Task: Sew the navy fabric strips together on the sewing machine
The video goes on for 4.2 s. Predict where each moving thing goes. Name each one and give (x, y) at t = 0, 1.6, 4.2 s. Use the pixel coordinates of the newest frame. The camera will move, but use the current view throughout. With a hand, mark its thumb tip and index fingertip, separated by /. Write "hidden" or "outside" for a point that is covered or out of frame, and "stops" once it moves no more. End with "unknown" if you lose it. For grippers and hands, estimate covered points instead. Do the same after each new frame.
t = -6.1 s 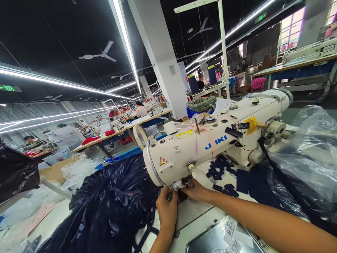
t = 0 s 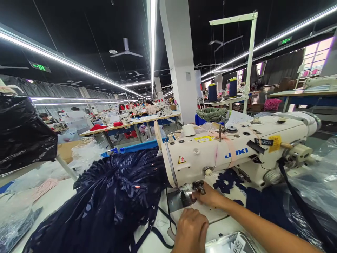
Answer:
left hand: (203, 221)/(207, 227) (193, 213)/(197, 211) (187, 215)/(186, 213)

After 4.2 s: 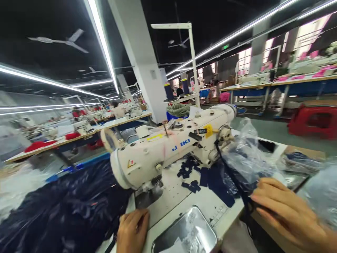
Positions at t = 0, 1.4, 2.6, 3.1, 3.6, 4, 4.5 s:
navy sewing thread: (146, 210) (149, 212) (144, 206) (143, 197) stops
left hand: (147, 217)/(148, 216) (144, 220)/(149, 222) (142, 210)/(146, 212) (145, 197)/(147, 197) (146, 195)/(147, 194) (146, 194)/(146, 197) (146, 194)/(148, 193)
right hand: (260, 207)/(254, 199) (161, 199)/(164, 201) (165, 202)/(166, 207) (151, 194)/(146, 190) (152, 194)/(146, 194) stops

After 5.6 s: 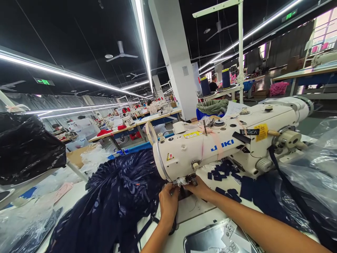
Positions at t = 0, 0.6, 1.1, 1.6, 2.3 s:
navy sewing thread: (177, 187) (178, 187) (177, 187) (178, 187) (186, 191)
left hand: (177, 187)/(180, 186) (178, 186)/(180, 186) (178, 186)/(180, 186) (178, 186)/(180, 187) (185, 196)/(188, 189)
right hand: (182, 185)/(180, 184) (180, 184)/(179, 182) (180, 184)/(178, 184) (181, 185)/(179, 187) (189, 190)/(188, 190)

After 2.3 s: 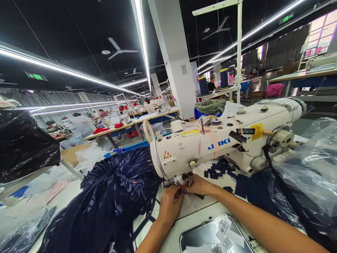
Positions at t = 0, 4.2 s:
left hand: (181, 194)/(184, 187) (176, 187)/(180, 190)

